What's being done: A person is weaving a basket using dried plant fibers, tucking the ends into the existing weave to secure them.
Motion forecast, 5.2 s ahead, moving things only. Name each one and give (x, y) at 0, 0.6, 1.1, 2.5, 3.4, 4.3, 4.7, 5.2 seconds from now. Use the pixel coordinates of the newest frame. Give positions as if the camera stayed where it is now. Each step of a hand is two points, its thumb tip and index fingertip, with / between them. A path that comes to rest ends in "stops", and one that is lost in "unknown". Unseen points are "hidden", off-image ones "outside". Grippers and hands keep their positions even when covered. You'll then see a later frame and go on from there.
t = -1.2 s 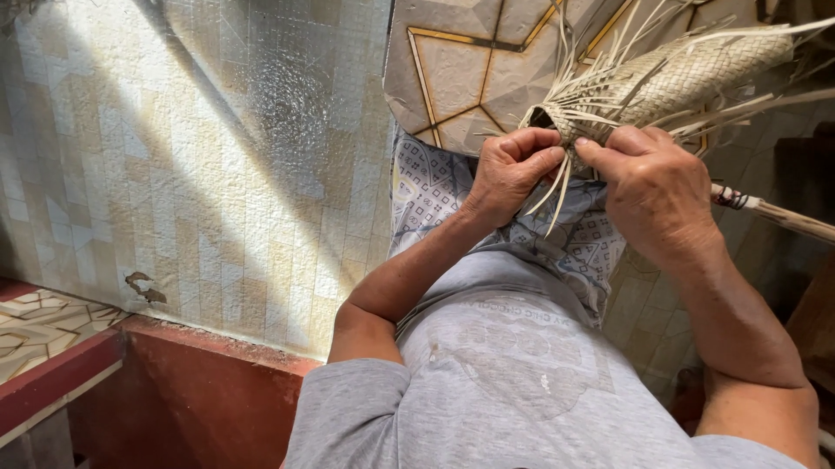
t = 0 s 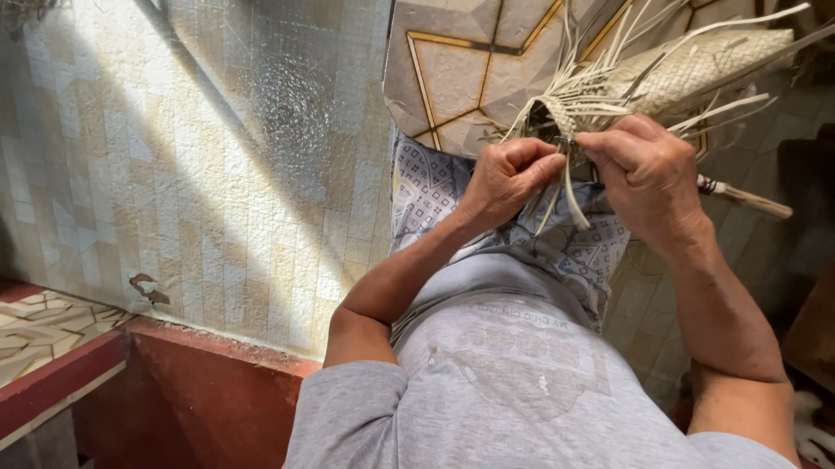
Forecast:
woven straw basket: (652, 81) (658, 81) (655, 78) (655, 83) (654, 80) (649, 83) (644, 84) (632, 76)
wooden-handled weaving tool: (737, 195) (738, 196) (738, 195) (744, 191) (756, 187) (759, 176) (755, 202) (737, 201)
left hand: (557, 162)/(557, 163) (561, 157)/(569, 146) (557, 155)/(555, 146) (559, 142)/(559, 128) (567, 150)/(562, 127) (556, 157)/(546, 151) (545, 133)/(551, 141) (548, 157)/(548, 139)
right hand: (591, 146)/(579, 137) (596, 149)/(582, 138) (595, 149)/(583, 135) (595, 145)/(584, 130) (594, 152)/(584, 141) (594, 158)/(565, 151) (616, 161)/(572, 142) (600, 156)/(563, 138)

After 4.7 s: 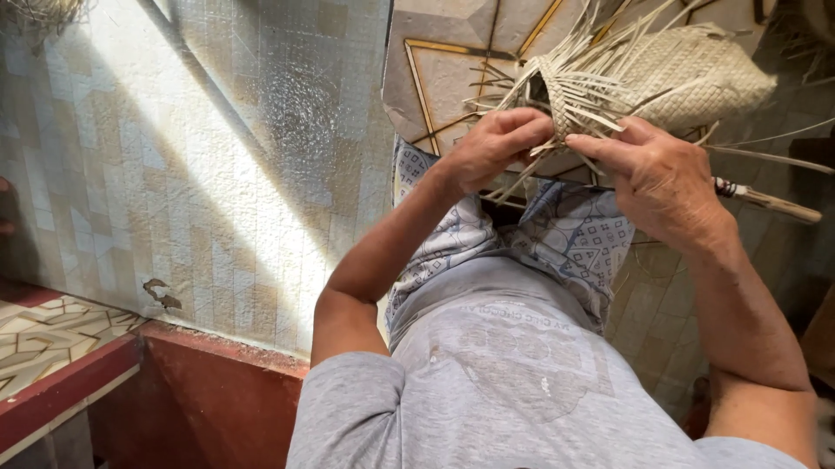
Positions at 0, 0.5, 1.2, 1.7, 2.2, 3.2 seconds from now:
woven straw basket: (646, 81) (633, 73) (623, 78) (618, 69) (613, 73) (596, 76)
wooden-handled weaving tool: (759, 199) (741, 198) (729, 197) (712, 190) (720, 204) (706, 203)
left hand: (546, 132)/(552, 140) (550, 156)/(549, 137) (528, 146)/(539, 133) (518, 124)/(526, 128) (532, 147)/(527, 124) (517, 140)/(514, 125)
right hand: (618, 159)/(574, 140) (602, 154)/(565, 137) (598, 159)/(558, 143) (584, 150)/(548, 132) (588, 150)/(551, 133) (579, 152)/(542, 136)

